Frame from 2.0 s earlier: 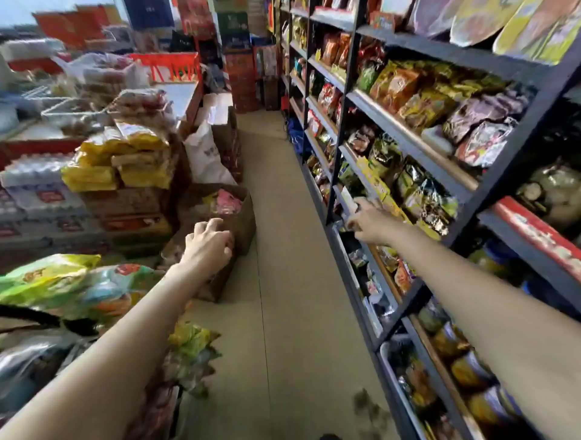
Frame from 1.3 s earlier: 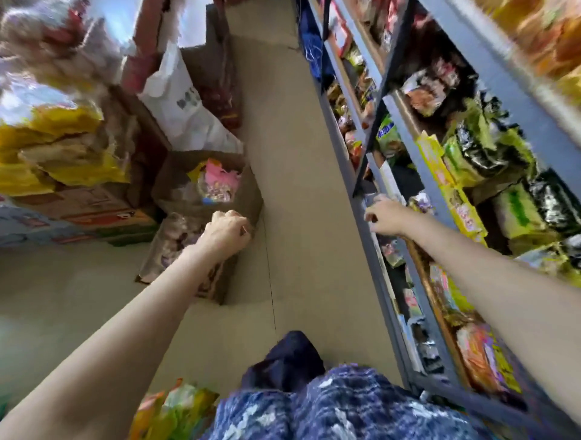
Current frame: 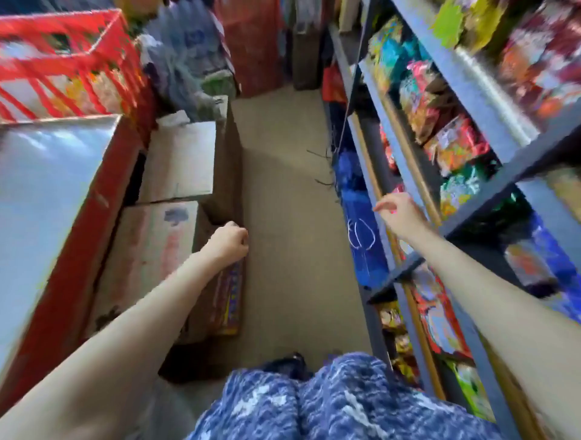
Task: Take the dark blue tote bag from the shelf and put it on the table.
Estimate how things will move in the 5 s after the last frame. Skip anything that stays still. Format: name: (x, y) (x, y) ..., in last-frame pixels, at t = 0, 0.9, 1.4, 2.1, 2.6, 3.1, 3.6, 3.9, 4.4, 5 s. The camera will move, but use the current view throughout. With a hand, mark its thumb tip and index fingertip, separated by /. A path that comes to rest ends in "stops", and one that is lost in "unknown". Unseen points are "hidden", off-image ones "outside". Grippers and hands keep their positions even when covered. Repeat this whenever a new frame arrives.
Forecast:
stack of dark blue tote bags: hidden (339, 114) (339, 114) (339, 114) (339, 114) (339, 114) (342, 114) (338, 106) (331, 99) (331, 96)
left hand: (243, 245)/(246, 246) (253, 34)/(253, 40) outside/(306, 3) (310, 58)/(311, 62) (325, 116)/(335, 113) (333, 102)/(336, 100) (342, 94)/(346, 91) (334, 104)/(338, 103) (336, 99)/(337, 105) (330, 98)/(333, 98)
right hand: (386, 214)/(372, 217) (330, 48)/(326, 52) (329, 26)/(333, 32) (304, 75)/(302, 82) (323, 121)/(334, 118) (335, 123)/(340, 119) (334, 128)/(346, 120) (339, 121)/(346, 118) (324, 110)/(331, 108) (328, 115)/(338, 116)

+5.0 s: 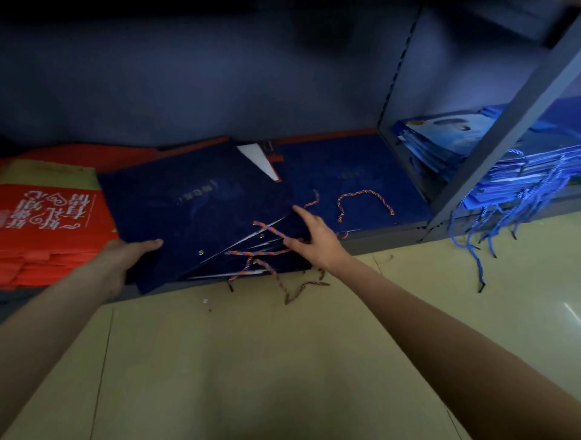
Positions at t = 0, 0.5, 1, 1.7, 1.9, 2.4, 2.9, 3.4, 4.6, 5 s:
stack of dark blue tote bags: (207, 213) (203, 209) (201, 209) (173, 242) (263, 215) outside hidden hidden hidden hidden
dark blue tote bag with red trim: (352, 181) (347, 174) (347, 147) (341, 174) stops
left hand: (167, 241)/(154, 237) (180, 241)/(138, 213) (182, 244)/(141, 218) (152, 286)/(104, 255) (238, 275)/(195, 252) outside/(450, 362) unknown
right hand: (283, 240)/(292, 206) (342, 215)/(333, 202) (348, 150)/(342, 139) (249, 231)/(266, 205) (338, 190)/(348, 153) outside unknown

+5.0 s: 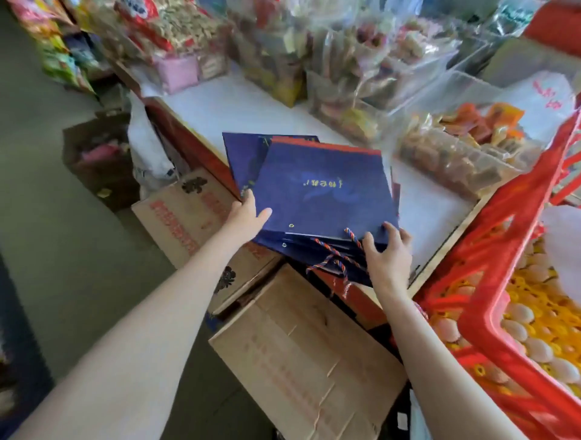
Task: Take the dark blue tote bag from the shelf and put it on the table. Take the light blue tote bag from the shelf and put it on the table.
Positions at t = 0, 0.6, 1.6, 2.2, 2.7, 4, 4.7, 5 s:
stack of dark blue tote bags: (318, 195) (302, 230) hidden hidden hidden hidden hidden hidden
left hand: (272, 211)/(247, 190) (187, 343)/(177, 318) outside outside outside outside outside outside
right hand: (366, 232)/(382, 222) (252, 307)/(252, 286) outside outside outside outside outside outside

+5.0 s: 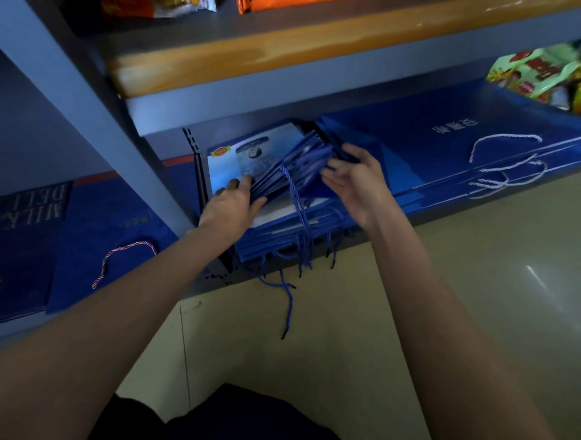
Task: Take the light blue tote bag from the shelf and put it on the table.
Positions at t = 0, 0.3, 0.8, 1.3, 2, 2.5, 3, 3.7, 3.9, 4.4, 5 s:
stack of light blue tote bags: (272, 172) (272, 159) (279, 170) (277, 144) (271, 144) (279, 149) (275, 139) stops
light blue tote bag: hidden hidden hidden hidden hidden hidden hidden hidden hidden (285, 207) (279, 183)
left hand: (263, 197)/(247, 177) (245, 166)/(233, 145) (261, 183)/(249, 163) (239, 156)/(230, 129) (247, 177)/(220, 125) (242, 175)/(234, 141) (241, 174)/(226, 128) (237, 172)/(228, 133) (235, 167)/(223, 126) (238, 168)/(225, 129) (237, 169)/(223, 131)
right hand: (332, 177)/(337, 149) (336, 166)/(334, 132) (336, 207)/(341, 177) (361, 225)/(360, 197) (322, 164)/(338, 125) (342, 199)/(350, 169) (336, 172)/(353, 141) (328, 209)/(335, 183) (322, 169)/(331, 137) (322, 220)/(338, 207) (327, 163)/(338, 144)

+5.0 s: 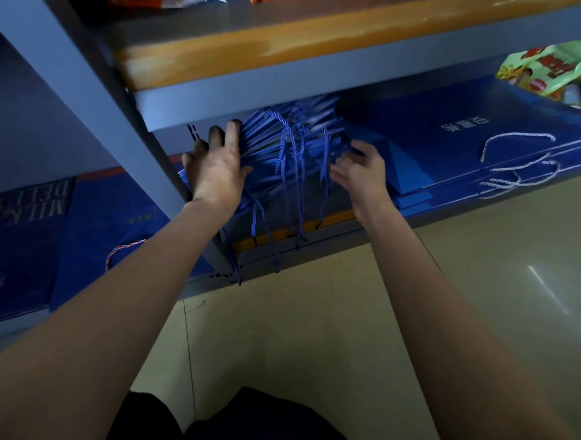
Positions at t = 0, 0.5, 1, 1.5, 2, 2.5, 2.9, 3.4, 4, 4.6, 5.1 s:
stack of light blue tote bags: (281, 138) (283, 138) (289, 151) (286, 167) (288, 165) (285, 169) (286, 170) (278, 160) (284, 173) stops
light blue tote bag: (286, 181) (293, 204) (321, 231) (321, 241) (324, 240) (332, 241) (329, 239) (308, 205) (313, 236) (329, 246) (333, 248)
left hand: (244, 166)/(230, 128) (246, 171)/(234, 136) (255, 186)/(244, 150) (271, 205)/(258, 170) (268, 199)/(257, 164) (270, 210)/(259, 175) (270, 207)/(259, 172) (258, 207)/(260, 179) (272, 217)/(260, 178) stops
right hand: (336, 161)/(348, 141) (343, 212)/(352, 203) (389, 251)/(389, 241) (319, 262)/(343, 232) (338, 301)/(339, 289) (386, 258)/(387, 256) (373, 296)/(362, 259) (336, 183)/(357, 194) (338, 264)/(340, 231) (374, 273)/(377, 265) (365, 274)/(372, 272)

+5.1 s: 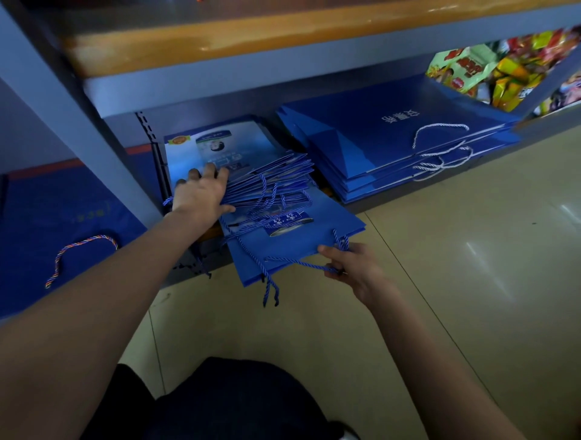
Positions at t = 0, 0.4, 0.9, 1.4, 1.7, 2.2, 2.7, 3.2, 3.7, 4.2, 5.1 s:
stack of light blue tote bags: (238, 161) (238, 162) (239, 164) (241, 165) (239, 165) (238, 164) (236, 164) (238, 155) (239, 118) (233, 161) (486, 148)
light blue tote bag: (290, 229) (296, 225) (300, 235) (304, 228) (305, 232) (300, 233) (279, 221) (292, 237) (260, 197) (254, 223) (254, 223)
left hand: (234, 208)/(220, 169) (234, 208)/(220, 171) (234, 210)/(220, 169) (235, 214)/(223, 173) (234, 212)/(222, 173) (235, 212)/(223, 171) (233, 206)/(220, 168) (221, 193)/(271, 167) (190, 153)/(239, 99) (224, 217)/(221, 158) (476, 236)/(364, 132)
right hand: (319, 250)/(326, 248) (346, 217)/(350, 222) (346, 250)/(358, 254) (329, 236)/(337, 242) (331, 244)/(338, 257) (306, 297)/(305, 255) (306, 231)/(305, 223) (325, 263)/(348, 242) (298, 208)/(318, 199) (259, 170)/(299, 187) (547, 188)/(554, 205)

